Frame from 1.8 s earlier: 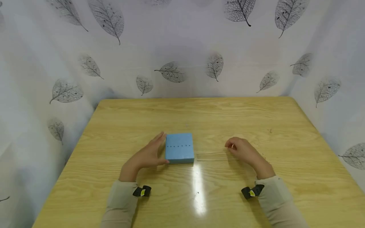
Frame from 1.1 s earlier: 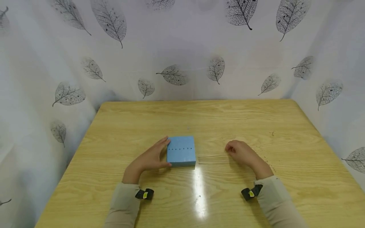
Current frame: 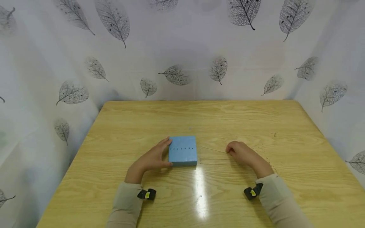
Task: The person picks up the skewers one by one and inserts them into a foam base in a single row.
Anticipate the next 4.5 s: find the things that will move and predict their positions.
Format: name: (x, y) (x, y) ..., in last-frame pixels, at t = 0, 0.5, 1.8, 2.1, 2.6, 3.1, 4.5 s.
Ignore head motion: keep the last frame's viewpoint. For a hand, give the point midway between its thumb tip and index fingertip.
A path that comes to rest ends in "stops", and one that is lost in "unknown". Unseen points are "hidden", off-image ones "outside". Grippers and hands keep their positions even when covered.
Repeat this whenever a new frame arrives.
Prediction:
thin wooden skewer: (219, 153) (218, 145) (221, 126) (214, 125) (205, 125) (194, 127) (171, 129)
right hand: (228, 153) (230, 147) (218, 135) (211, 134) (202, 134) (191, 135) (169, 137)

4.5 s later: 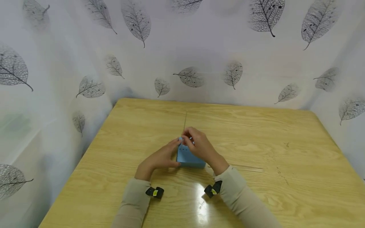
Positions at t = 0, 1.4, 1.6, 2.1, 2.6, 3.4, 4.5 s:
thin wooden skewer: (184, 130) (182, 137) stops
right hand: (181, 137) (180, 146) (181, 146) (190, 145) (203, 147) (227, 147) (242, 156)

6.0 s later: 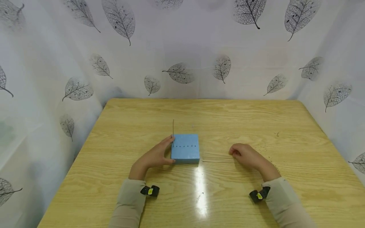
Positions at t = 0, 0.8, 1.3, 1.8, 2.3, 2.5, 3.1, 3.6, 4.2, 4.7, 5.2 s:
thin wooden skewer: (229, 156) (220, 147) (223, 135) (228, 130) (224, 128) (221, 127) (213, 125) (205, 125) (193, 125) (185, 126) (181, 126)
right hand: (232, 155) (235, 148) (233, 142) (228, 139) (222, 136) (219, 136) (210, 134) (202, 134) (191, 133) (182, 135) (178, 134)

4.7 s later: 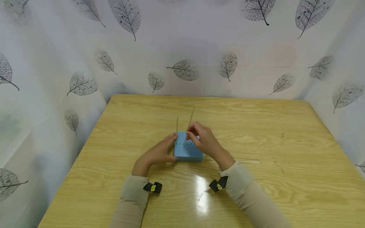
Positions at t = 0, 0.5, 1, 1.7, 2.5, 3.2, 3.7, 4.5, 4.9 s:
thin wooden skewer: (189, 125) (185, 125) (182, 128) stops
right hand: (186, 133) (182, 132) (180, 136) (179, 140) (189, 139) (212, 141) (227, 139) (238, 147) (239, 153)

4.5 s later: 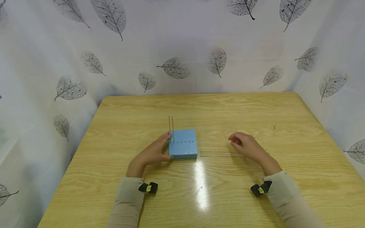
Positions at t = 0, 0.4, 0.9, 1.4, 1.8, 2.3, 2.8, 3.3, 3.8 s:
thin wooden skewer: (227, 152) (227, 152) (227, 152) (223, 149) (218, 138) (224, 125) (222, 123) (212, 120) (204, 120)
right hand: (231, 142) (232, 148) (230, 150) (231, 148) (231, 141) (226, 136) (218, 133) (209, 130) (201, 130)

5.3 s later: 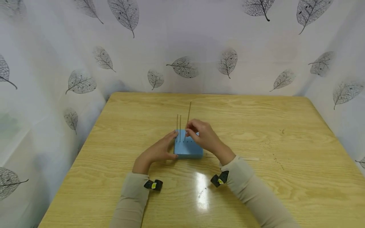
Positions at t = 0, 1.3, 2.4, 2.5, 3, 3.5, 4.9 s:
thin wooden skewer: (188, 121) (183, 129) stops
right hand: (185, 131) (182, 138) (197, 136) (200, 135) (209, 135) (217, 136) (241, 142)

